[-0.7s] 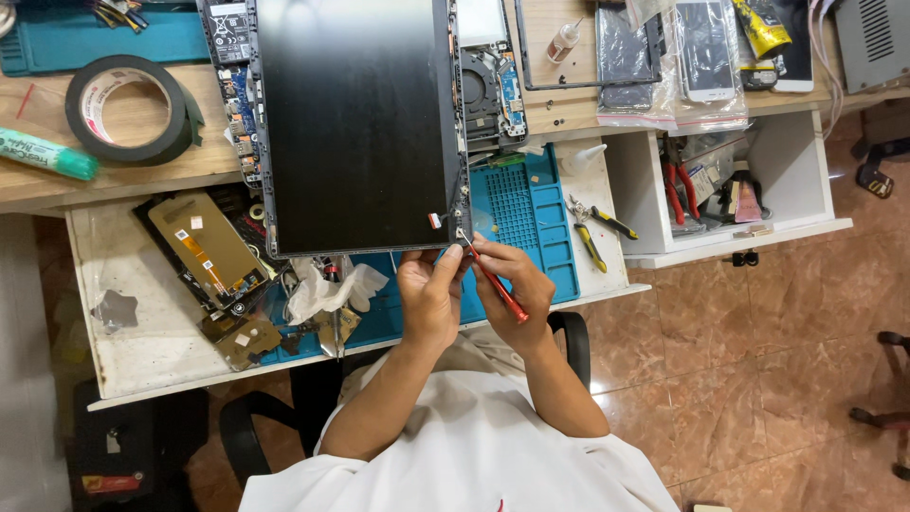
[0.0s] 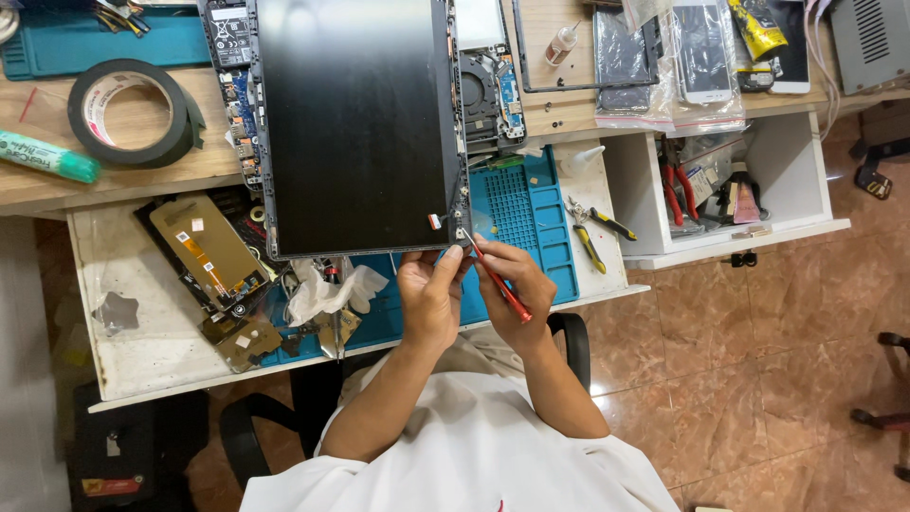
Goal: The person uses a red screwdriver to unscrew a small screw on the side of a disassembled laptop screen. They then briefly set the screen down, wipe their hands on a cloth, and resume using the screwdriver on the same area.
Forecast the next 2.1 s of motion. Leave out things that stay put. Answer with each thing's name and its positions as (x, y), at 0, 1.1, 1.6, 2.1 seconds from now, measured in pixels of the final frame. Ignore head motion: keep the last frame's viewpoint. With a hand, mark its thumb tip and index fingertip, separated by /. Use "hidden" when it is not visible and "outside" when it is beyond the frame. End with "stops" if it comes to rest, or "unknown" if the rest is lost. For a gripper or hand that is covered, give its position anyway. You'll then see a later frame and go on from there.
red screwdriver: (500, 289) (503, 291) (499, 292) (561, 249)
left hand: (461, 244)/(440, 231) (461, 245)/(442, 232) (460, 246)/(441, 231) (448, 257)/(429, 242)
right hand: (475, 263)/(481, 259) (479, 268)/(488, 264) (474, 267)/(480, 268) (536, 270)/(546, 262)

